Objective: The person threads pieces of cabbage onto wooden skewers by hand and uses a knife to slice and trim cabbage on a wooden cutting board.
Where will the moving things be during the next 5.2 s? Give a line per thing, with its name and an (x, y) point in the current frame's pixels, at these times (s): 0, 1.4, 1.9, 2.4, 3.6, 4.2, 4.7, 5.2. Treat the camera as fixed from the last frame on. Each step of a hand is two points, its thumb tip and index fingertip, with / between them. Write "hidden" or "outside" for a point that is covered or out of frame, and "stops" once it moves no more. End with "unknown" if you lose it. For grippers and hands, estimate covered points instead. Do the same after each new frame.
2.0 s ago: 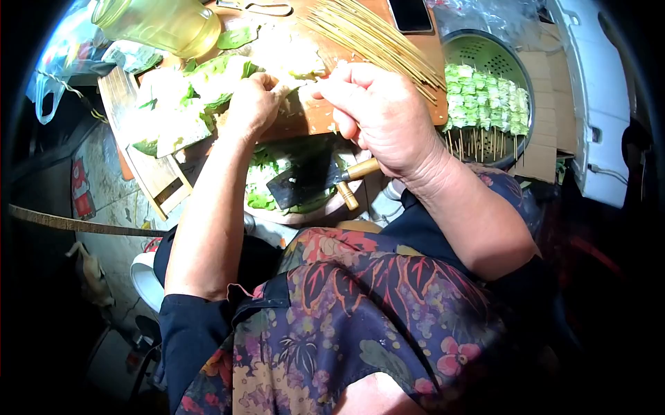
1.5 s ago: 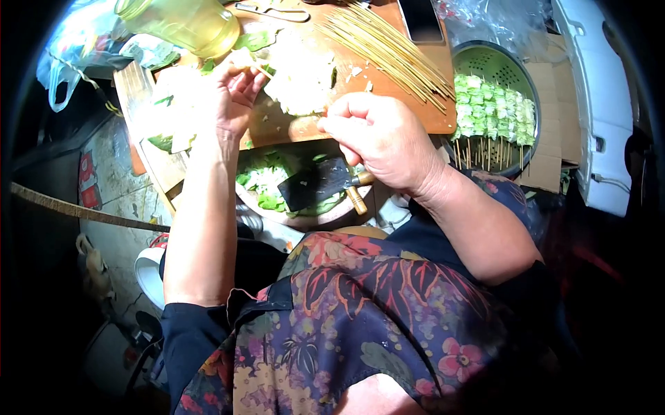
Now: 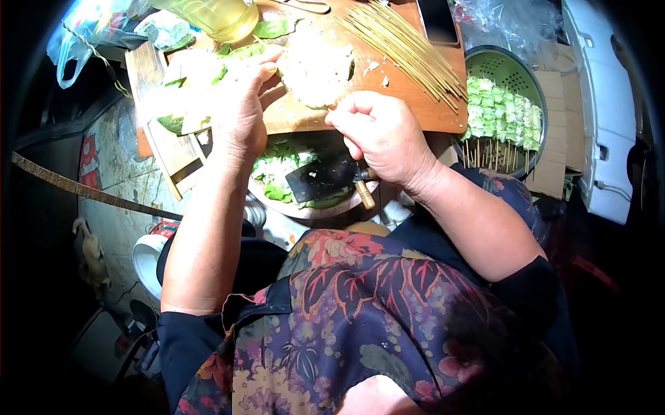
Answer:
wooden skewer threaded with cabbage: (310, 85) (354, 58) (302, 101) (293, 126) (373, 69) (380, 70) stops
cleaver with wooden handle: (324, 178) (324, 178) (324, 178) (324, 178) (324, 178) (329, 176) (332, 176) (345, 125)
cabbage wedge: (237, 66) (237, 66) (237, 66) (237, 66) (237, 66) (260, 64) (267, 70) (281, 88)
left hand: (264, 65)/(274, 54) (305, 43)/(305, 40) (216, 52)/(213, 43) (214, 66)/(214, 52) (235, 73)/(229, 55) (245, 71)/(223, 47) (254, 77)/(230, 57) (272, 91)/(251, 77)
right hand: (334, 115)/(334, 130) (383, 85)/(376, 97) (344, 136)/(345, 149) (332, 173)/(329, 180) (404, 104)/(399, 101) (377, 178)/(375, 172) (380, 184)/(377, 166) (453, 174)/(437, 155)

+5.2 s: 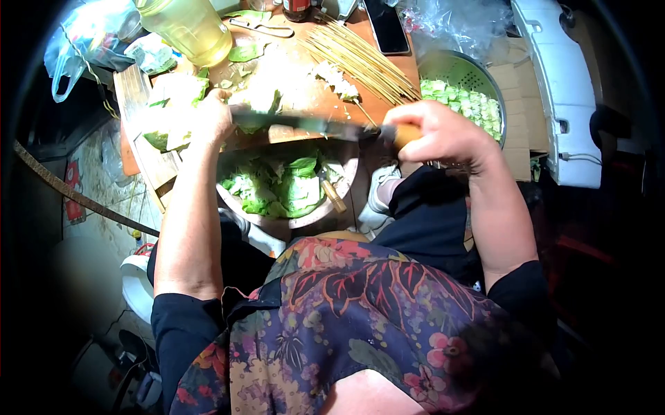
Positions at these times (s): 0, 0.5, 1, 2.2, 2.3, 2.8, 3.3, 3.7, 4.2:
cleaver with wooden handle: (306, 124) (295, 85) (288, 102) (275, 107) (276, 110) (277, 108) (270, 107) (286, 60) (293, 94)
cabbage wedge: (253, 103) (264, 108) (266, 113) (259, 116) (260, 118) (259, 118) (236, 99) (232, 103) (232, 103)
left hand: (245, 106)/(227, 96) (256, 106)/(250, 90) (255, 102)/(249, 94) (254, 107)/(242, 104) (256, 106)/(244, 105) (248, 106)/(236, 104) (233, 102)/(221, 86) (261, 97)/(268, 85) (273, 116)/(266, 110)
right hand: (404, 154)/(388, 141) (331, 144)/(326, 117) (331, 153)/(322, 132) (324, 152)/(314, 133) (326, 157)/(317, 137) (325, 153)/(321, 141) (312, 149)/(307, 139) (313, 121)/(312, 108) (332, 151)/(327, 130)

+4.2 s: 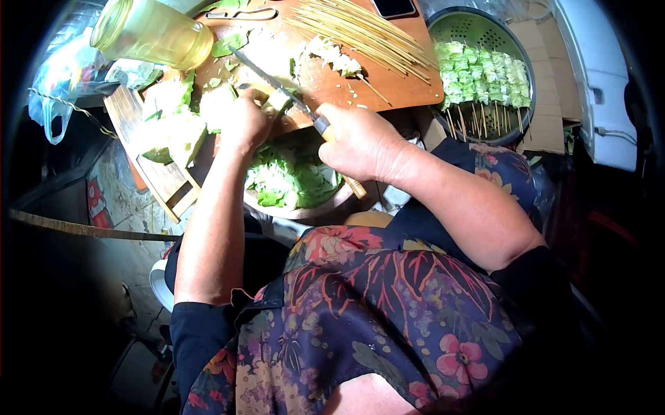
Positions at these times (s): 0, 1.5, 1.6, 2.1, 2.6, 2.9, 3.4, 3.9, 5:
cleaver with wooden handle: (276, 86) (275, 77) (279, 79) (284, 91) (281, 91) (268, 98) (279, 168) (304, 175) (304, 175)
small cabbage chunk: (279, 101) (276, 101) (280, 103) (279, 104) (268, 96) (239, 90) (162, 80) (185, 111) (239, 110)
left hand: (269, 108)/(261, 101) (271, 99)/(270, 101) (276, 99)/(273, 100) (277, 100)/(272, 99) (279, 100)/(269, 101) (260, 98)/(262, 100) (142, 94)/(151, 88) (179, 125)/(184, 109) (243, 122)/(238, 97)
right hand: (332, 145)/(326, 119) (332, 137)/(325, 114) (338, 138)/(331, 113) (347, 141)/(338, 119) (339, 137)/(330, 117) (329, 142)/(325, 121) (342, 182)/(340, 169) (290, 104)/(307, 97) (249, 115)/(256, 106)

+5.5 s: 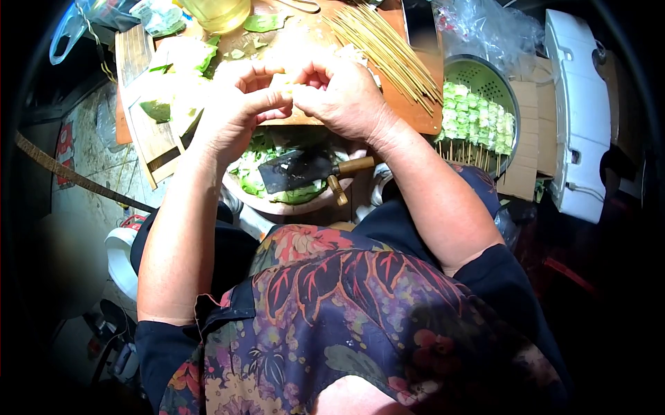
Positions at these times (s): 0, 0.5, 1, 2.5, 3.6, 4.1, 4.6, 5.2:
wooden skewer threaded with cabbage: (355, 58) (355, 58) (355, 58) (278, 102) (279, 102) (278, 100) (277, 91) (245, 98)
small cabbage chunk: (281, 83) (287, 82) (284, 80) (203, 48) (212, 39) (228, 43) (241, 37) (213, 58)
left hand: (285, 92)/(285, 70) (284, 89)/(288, 70) (284, 84)/(282, 71) (190, 54)/(193, 50) (199, 42)/(200, 30) (210, 42)/(209, 35) (232, 45)/(228, 35) (192, 44)/(223, 42)
right hand: (293, 98)/(301, 92) (295, 96)/(297, 78) (298, 95)/(298, 77) (314, 143)/(319, 140) (308, 149)/(319, 150) (303, 146)/(315, 149) (303, 141)/(315, 144) (281, 142)/(293, 145)

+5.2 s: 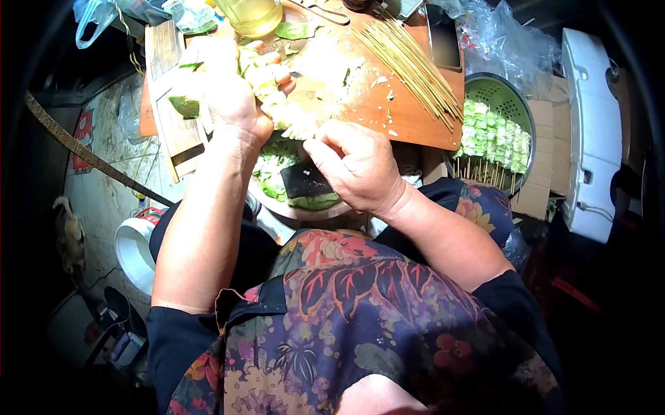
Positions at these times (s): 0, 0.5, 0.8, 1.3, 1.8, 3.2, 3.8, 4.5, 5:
wooden skewer threaded with cabbage: (276, 102) (281, 105) (299, 90) (260, 105) (262, 182) (297, 255) (264, 248) (282, 248) (274, 245)
small knife with wooden handle: (356, 196) (356, 196) (356, 196) (353, 197) (354, 209) (320, 294) (334, 269) (322, 285) (330, 282)
small cabbage chunk: (249, 60) (258, 69) (272, 52) hidden hidden hidden hidden hidden hidden
left hand: (230, 44)/(260, 46) (256, 56)/(267, 54) (281, 74)/(297, 68) (239, 102)/(241, 96) (239, 181)/(245, 149) (290, 263)/(280, 243) (259, 253)/(246, 240) (285, 258)/(267, 239) (272, 251)/(256, 227)
right hand: (314, 147)/(324, 150) (312, 146)/(321, 153) (328, 131)/(339, 140) (356, 217)/(356, 205) (362, 229)/(359, 221) (343, 299)/(332, 272) (354, 280)/(351, 261) (344, 290)/(332, 263) (350, 290)/(339, 267)

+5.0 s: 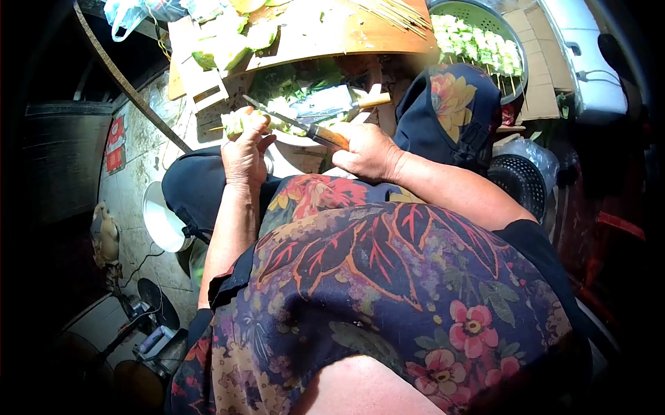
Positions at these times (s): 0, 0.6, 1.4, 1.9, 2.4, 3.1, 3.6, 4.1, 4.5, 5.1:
wooden skewer threaded with cabbage: (265, 122) (254, 122) (268, 121) (276, 120) (262, 125) (277, 124) (262, 124) (278, 124) (287, 128) (295, 109)
small knife with wooden handle: (308, 128) (309, 130) (306, 126) (300, 132) (313, 126) (299, 134) (320, 113) (318, 112) (324, 107) (341, 102)
left hand: (260, 121)/(250, 110) (252, 122)/(241, 114) (265, 122)/(260, 113) (268, 124)/(267, 115) (253, 121)/(247, 115) (281, 129)/(280, 122) (255, 125)/(259, 125) (268, 128)/(267, 122) (275, 135)/(273, 124) (267, 99)/(274, 105)
right hand: (337, 153)/(326, 136) (341, 153)/(325, 135) (336, 152)/(325, 137) (332, 155)/(318, 136) (342, 150)/(334, 135) (328, 155)/(317, 138) (342, 138)/(343, 131) (336, 134)/(340, 122) (335, 129)/(332, 119) (337, 130)/(342, 119)

